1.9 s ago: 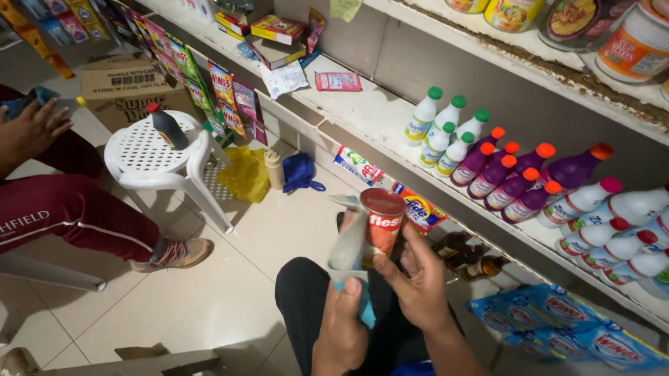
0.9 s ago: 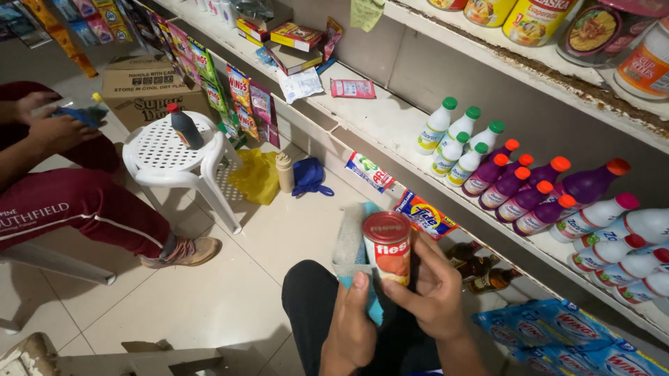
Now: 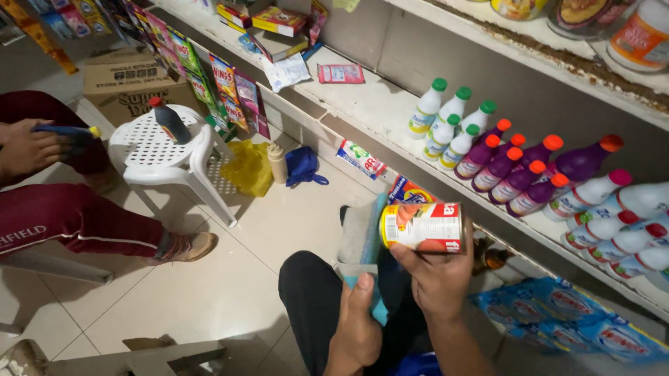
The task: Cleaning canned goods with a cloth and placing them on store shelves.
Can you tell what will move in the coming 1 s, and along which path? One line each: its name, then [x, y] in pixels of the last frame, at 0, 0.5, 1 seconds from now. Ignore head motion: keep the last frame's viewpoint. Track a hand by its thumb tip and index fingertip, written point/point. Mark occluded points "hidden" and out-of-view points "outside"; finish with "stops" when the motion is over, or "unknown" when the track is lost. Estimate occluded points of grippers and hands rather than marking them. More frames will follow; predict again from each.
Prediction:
blue and grey cleaning cloth: [362, 254] [375, 247] [368, 247]
left hand: [367, 280]/[375, 244] [384, 278]/[401, 292] [370, 273]/[389, 275]
right hand: [398, 256]/[434, 221] [408, 246]/[430, 210] [398, 238]/[432, 202]

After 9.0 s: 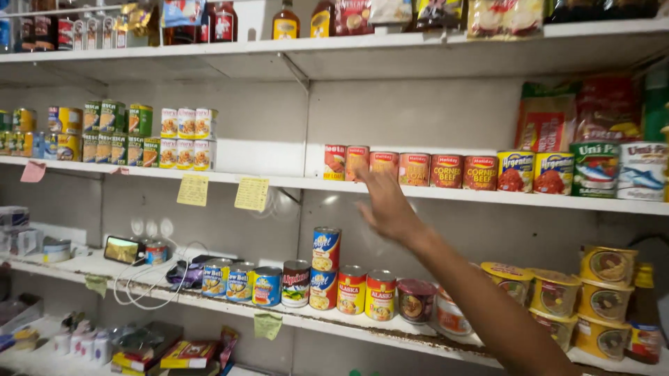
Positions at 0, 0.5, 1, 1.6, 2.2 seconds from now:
right hand: [363, 207]/[357, 173] outside outside unknown

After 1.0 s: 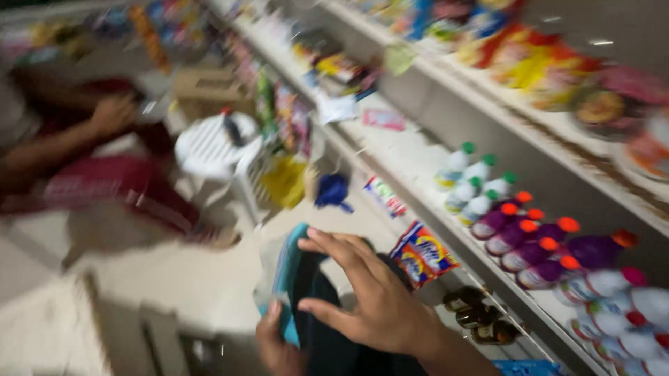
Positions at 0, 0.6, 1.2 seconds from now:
blue and grey cleaning cloth: [280, 284] [210, 371] outside
left hand: [276, 322]/[283, 309] outside outside
right hand: [306, 307]/[312, 230] outside/[170, 353] outside

